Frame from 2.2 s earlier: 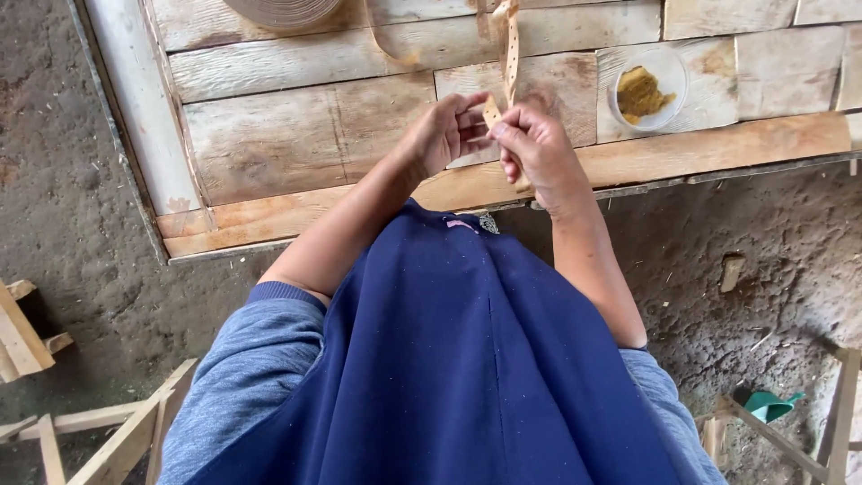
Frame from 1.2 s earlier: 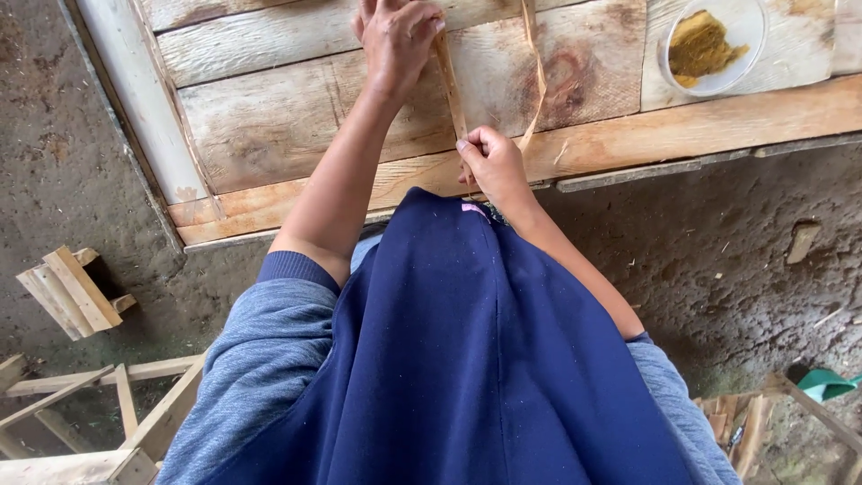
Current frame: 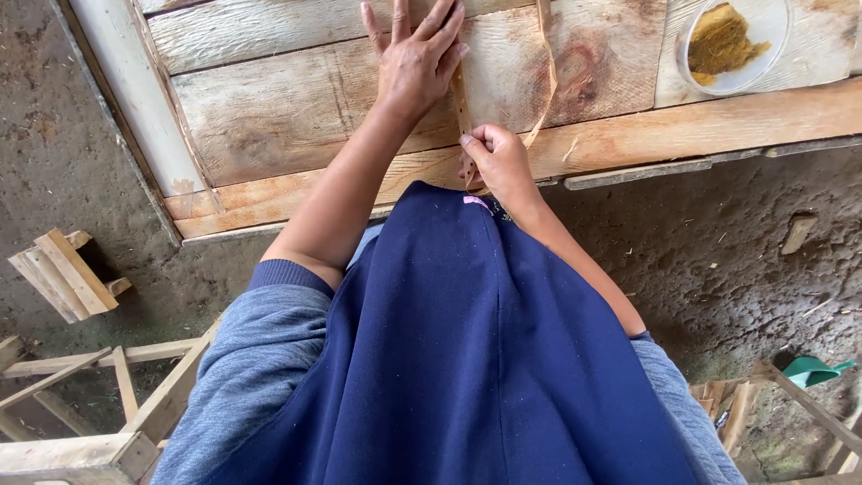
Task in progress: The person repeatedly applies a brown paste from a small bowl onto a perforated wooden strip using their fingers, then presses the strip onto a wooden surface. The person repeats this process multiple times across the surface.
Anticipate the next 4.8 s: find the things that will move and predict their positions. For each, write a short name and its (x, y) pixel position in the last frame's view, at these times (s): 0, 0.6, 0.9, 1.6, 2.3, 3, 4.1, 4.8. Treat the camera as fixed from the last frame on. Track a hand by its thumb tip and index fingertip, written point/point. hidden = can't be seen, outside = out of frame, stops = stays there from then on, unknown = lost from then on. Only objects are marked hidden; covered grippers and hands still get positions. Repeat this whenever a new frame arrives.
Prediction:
perforated brown tape strip: (462, 108) (463, 110) (464, 117) (463, 122) (532, 135) (534, 139) (540, 122) (588, 26)
left hand: (462, 44)/(461, 9) (463, 47)/(461, 7) (463, 48)/(461, 8) (470, 82)/(462, 8) (467, 112)/(465, 53) (470, 129)/(459, 52) (479, 157)/(470, 83) (459, 101)/(452, 91)
right hand: (461, 137)/(462, 150) (465, 136)/(462, 156) (462, 148)/(464, 163) (458, 147)/(460, 171) (459, 157)/(458, 175) (461, 163)/(477, 164) (474, 167)/(481, 157) (485, 50)/(506, 17)

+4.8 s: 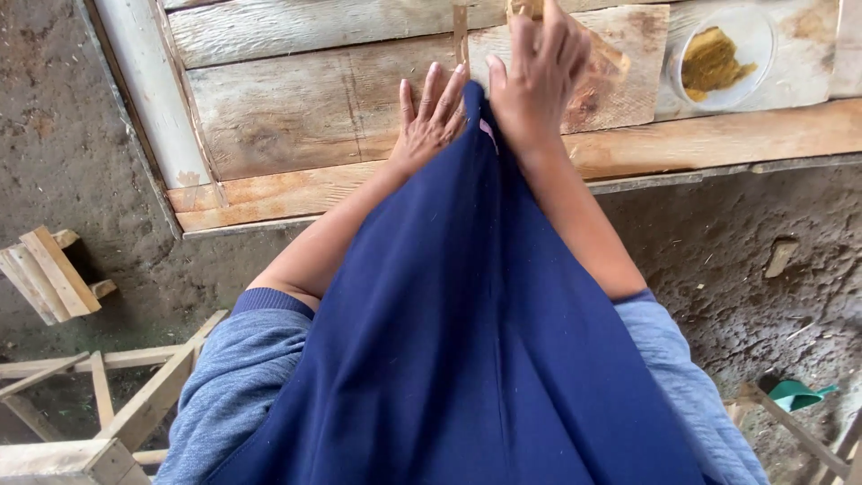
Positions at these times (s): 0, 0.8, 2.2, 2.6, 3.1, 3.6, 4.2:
perforated brown tape strip: (593, 43) outside (560, 62) (557, 118) (671, 127) (850, 12) outside
left hand: (467, 109)/(462, 100) (485, 164)/(471, 87) (475, 171)/(469, 87) (455, 130)/(501, 65) (652, 122)/(676, 94) (660, 47)/(594, 10) (736, 34)/outside
right hand: (496, 62)/(517, 31) (435, 26)/outside (459, 155)/(496, 110) (524, 158)/(511, 146) (745, 108)/(801, 75) outside outside

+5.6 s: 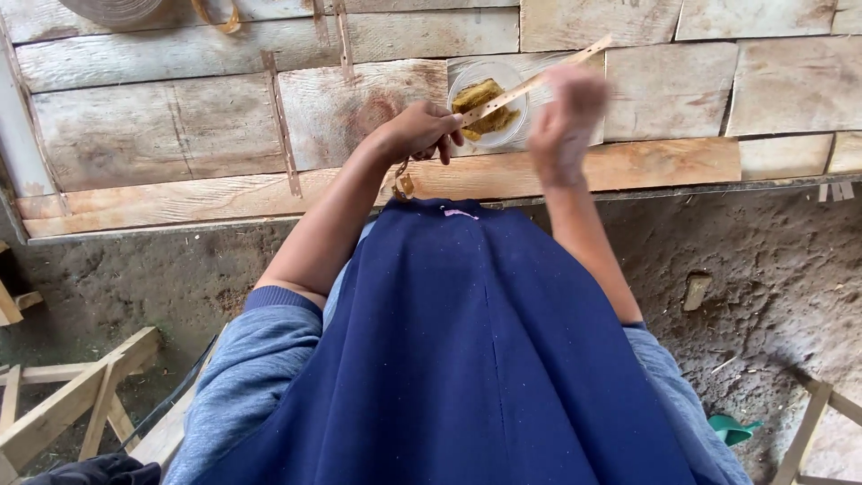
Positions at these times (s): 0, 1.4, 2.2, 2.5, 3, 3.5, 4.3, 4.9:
perforated brown tape strip: (501, 100) (519, 78) (412, 127) (416, 132) (458, 135) (424, 73) (543, 87) (541, 73)
clear plastic bowl of brown paste: (489, 105) (489, 105) (496, 102) (547, 101) stops
left hand: (463, 118)/(459, 147) (458, 114)/(457, 138) (395, 34)/(440, 67) (422, 71)/(449, 58) (437, 140)/(475, 125) (417, 26)/(431, 17) (545, 70)/(552, 54) (547, 84)/(553, 73)
right hand: (560, 100)/(546, 80) (457, 143)/(463, 96) (467, 134)/(469, 100) (502, 124)/(535, 75) (454, 71)/(439, 85) (426, 126)/(430, 137) (592, 151)/(609, 143) (578, 93)/(557, 19)

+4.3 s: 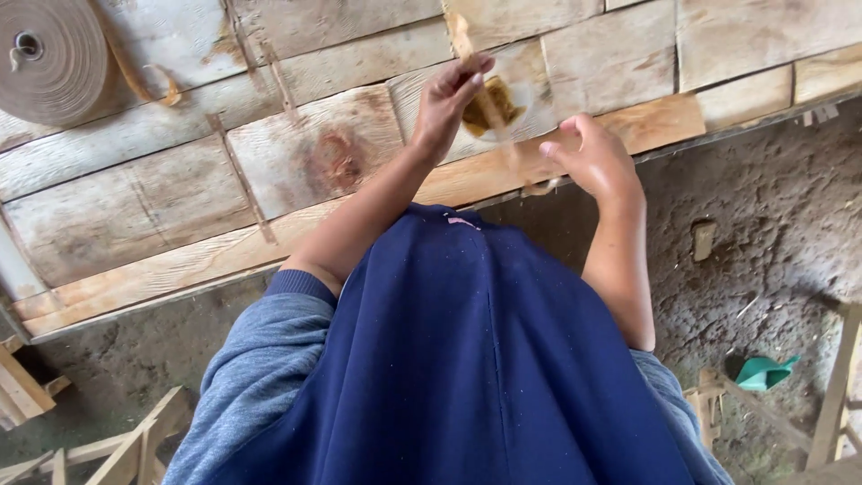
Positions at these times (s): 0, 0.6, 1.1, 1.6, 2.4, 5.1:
perforated brown tape strip: (485, 94) (482, 79) (459, 52) outside outside outside
left hand: (482, 78)/(486, 61) (490, 88)/(494, 77) outside outside outside unknown
right hand: (546, 147)/(562, 134) (525, 89)/(485, 25) (484, 109)/(487, 24) outside outside outside

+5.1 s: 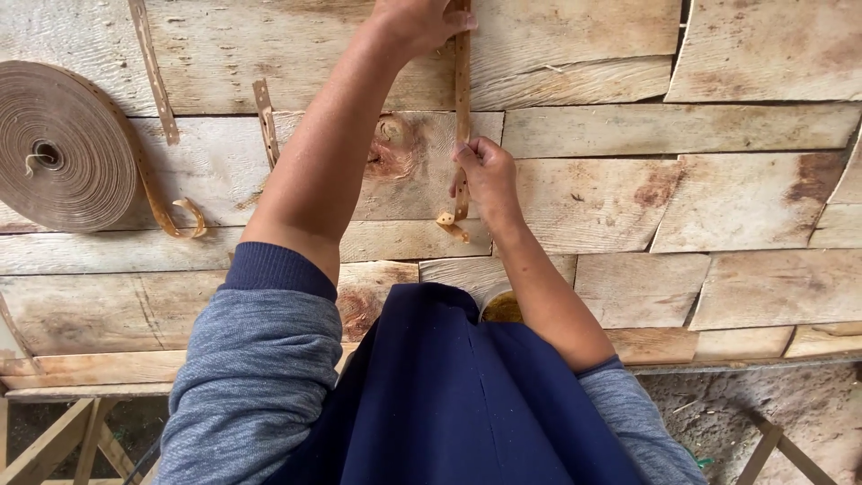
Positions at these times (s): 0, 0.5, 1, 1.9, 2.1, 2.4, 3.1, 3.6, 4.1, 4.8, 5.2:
perforated brown tape strip: (462, 108) (457, 108) (457, 120) (453, 164) (453, 177) (451, 205) outside outside outside outside (530, 41)
right hand: (456, 147)/(452, 159) (449, 137)/(443, 151) (448, 136)/(450, 158) (450, 138)/(454, 159) (450, 137)/(448, 155) (456, 132)/(449, 152) outside outside outside (465, 67)/(497, 10) (435, 128)/(489, 70)

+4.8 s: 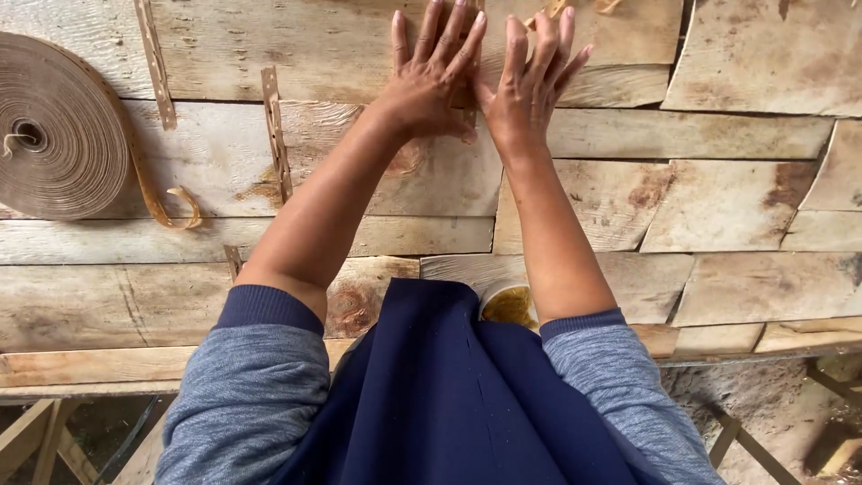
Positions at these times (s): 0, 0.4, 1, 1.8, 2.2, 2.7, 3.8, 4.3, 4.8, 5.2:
perforated brown tape strip: (555, 11) (545, 53) (518, 241) (529, 331) (536, 343) (535, 330) (564, 387) (569, 397) (545, 315) (561, 308)
left hand: (476, 141)/(478, 17) (490, 117)/(481, 26) (513, 245)/(545, 196) (477, 358)/(475, 372) (487, 362)/(486, 377) (486, 365)/(487, 377) (514, 412)/(531, 392) (494, 369)/(502, 337) (517, 309)/(505, 255) (511, 305)/(516, 270)
right hand: (475, 74)/(514, 21) (445, 133)/(503, 80) (533, 248)/(562, 222) (584, 319)/(594, 302) (605, 305)/(647, 288) (500, 341)/(484, 314) (543, 418)/(533, 391) (552, 412)/(539, 380) (516, 334)/(508, 311) (526, 321)/(519, 302)

